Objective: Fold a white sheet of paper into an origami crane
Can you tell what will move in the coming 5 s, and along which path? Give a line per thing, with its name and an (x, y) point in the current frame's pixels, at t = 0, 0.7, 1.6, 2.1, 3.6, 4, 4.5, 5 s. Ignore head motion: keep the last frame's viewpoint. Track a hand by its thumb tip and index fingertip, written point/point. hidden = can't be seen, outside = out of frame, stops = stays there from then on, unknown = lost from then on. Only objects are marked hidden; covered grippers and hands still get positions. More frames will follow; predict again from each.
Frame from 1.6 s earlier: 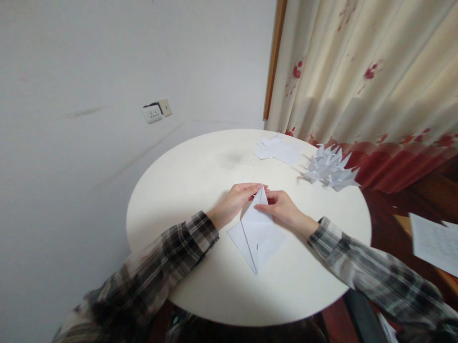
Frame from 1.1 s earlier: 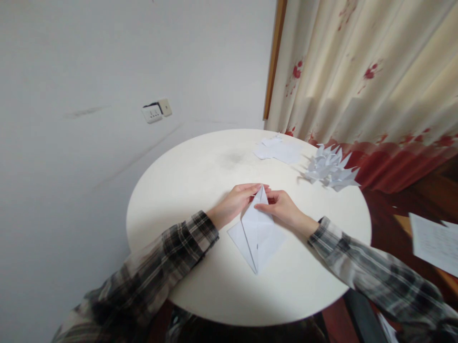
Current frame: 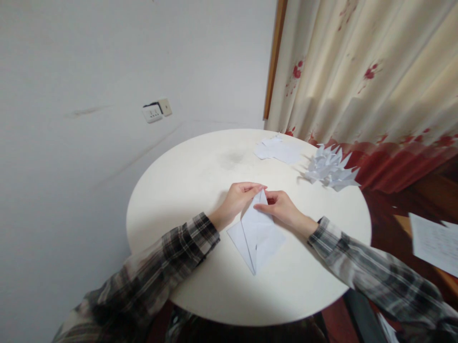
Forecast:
partly folded white paper: (256, 231) (259, 221) (260, 218) (263, 215) (248, 237) (247, 237) (248, 238) (251, 238)
left hand: (264, 187)/(268, 189) (261, 195)/(260, 196) (259, 193)/(259, 195) (258, 196)/(257, 197) (264, 197)/(264, 200) (265, 197)/(265, 199) (266, 197)/(266, 199) (269, 193)/(267, 196)
right hand: (255, 207)/(256, 207) (258, 197)/(260, 200) (264, 194)/(264, 194) (267, 190)/(270, 192) (266, 193)/(265, 194) (267, 191)/(265, 193) stops

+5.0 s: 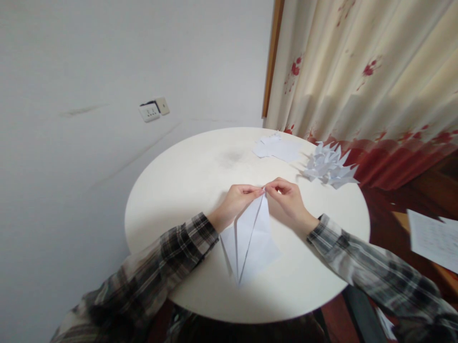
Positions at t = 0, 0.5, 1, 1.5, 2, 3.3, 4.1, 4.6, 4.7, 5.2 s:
partly folded white paper: (250, 238) (252, 241) (254, 241) (252, 240) (251, 242) (246, 243) (254, 228) (267, 215) (265, 214) (261, 207)
left hand: (268, 192)/(266, 195) (265, 191)/(264, 194) (263, 192)/(264, 193) (262, 192)/(264, 194) (264, 193)/(264, 195) (265, 192)/(264, 196) (265, 197)/(261, 206) (262, 200)/(258, 209) (260, 201)/(256, 208) (252, 201)/(251, 193)
right hand: (268, 189)/(265, 192) (267, 189)/(264, 191) (265, 187)/(264, 190) (263, 188)/(266, 176) (270, 183)/(270, 172) (265, 188)/(268, 176) (261, 190)/(264, 192) (272, 181)/(273, 185) (269, 184)/(269, 183) (266, 197)/(265, 187)

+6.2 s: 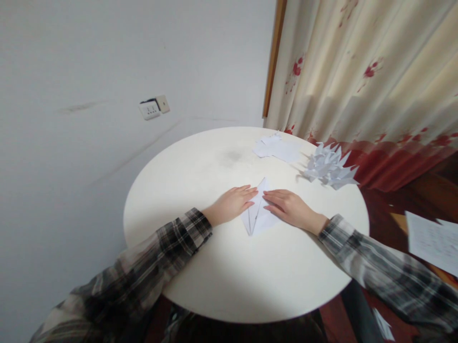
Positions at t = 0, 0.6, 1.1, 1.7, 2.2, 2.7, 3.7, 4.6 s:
left hand: (254, 203)/(260, 194) (252, 214)/(265, 209) (257, 239)/(268, 216) (251, 262)/(264, 227) (245, 255)/(257, 234) (254, 219)/(253, 205) (253, 218)/(252, 204) (253, 218)/(260, 209)
right hand: (268, 208)/(261, 200) (270, 210)/(262, 207) (267, 210)/(259, 200) (266, 207)/(255, 197) (266, 209)/(254, 199) (265, 211)/(254, 203) (267, 212)/(256, 202) (268, 218)/(256, 198)

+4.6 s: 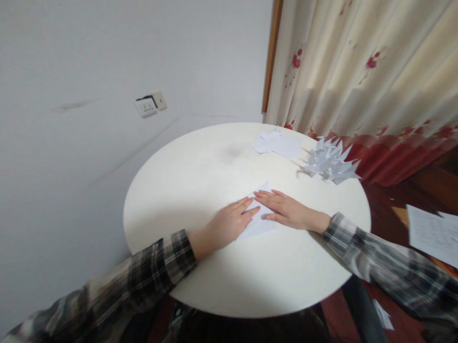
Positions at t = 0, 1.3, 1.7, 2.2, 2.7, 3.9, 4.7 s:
partly folded white paper: (255, 212) (256, 213) (257, 212) (257, 212) (255, 212) (252, 201) (256, 210)
left hand: (251, 219)/(258, 210) (247, 218)/(259, 208) (248, 222)/(259, 209) (250, 223)/(259, 209) (255, 225)/(256, 208) (244, 182)/(262, 193) (243, 205)/(258, 194)
right hand: (266, 219)/(254, 198) (267, 216)/(265, 188) (269, 220)/(261, 189) (271, 214)/(264, 188) (274, 190)/(274, 183) (265, 192)/(261, 191) (261, 200)/(258, 182)

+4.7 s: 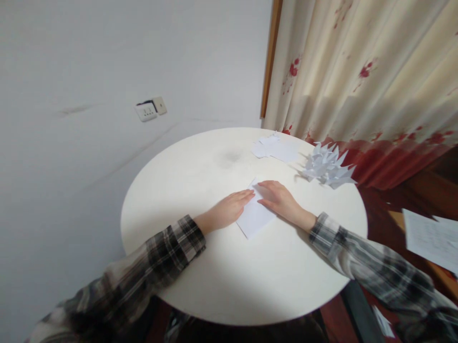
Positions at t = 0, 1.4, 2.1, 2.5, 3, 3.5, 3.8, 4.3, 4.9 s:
partly folded white paper: (254, 210) (253, 210) (258, 182) (259, 180) (263, 181) (261, 186) (257, 188) (262, 187) (254, 189)
left hand: (242, 205)/(256, 195) (248, 231)/(254, 200) (260, 239)/(267, 203) (267, 280)/(283, 227) (242, 200)/(240, 183) (211, 170)/(214, 165) (226, 181)/(232, 180) (197, 159)/(202, 156) (234, 190)/(241, 195)
right hand: (259, 200)/(256, 184) (263, 229)/(251, 195) (269, 191)/(264, 179) (268, 187)/(265, 176) (273, 190)/(272, 180) (273, 192)/(266, 182) (271, 188)/(266, 186) (275, 185)/(274, 190) (267, 187)/(261, 182)

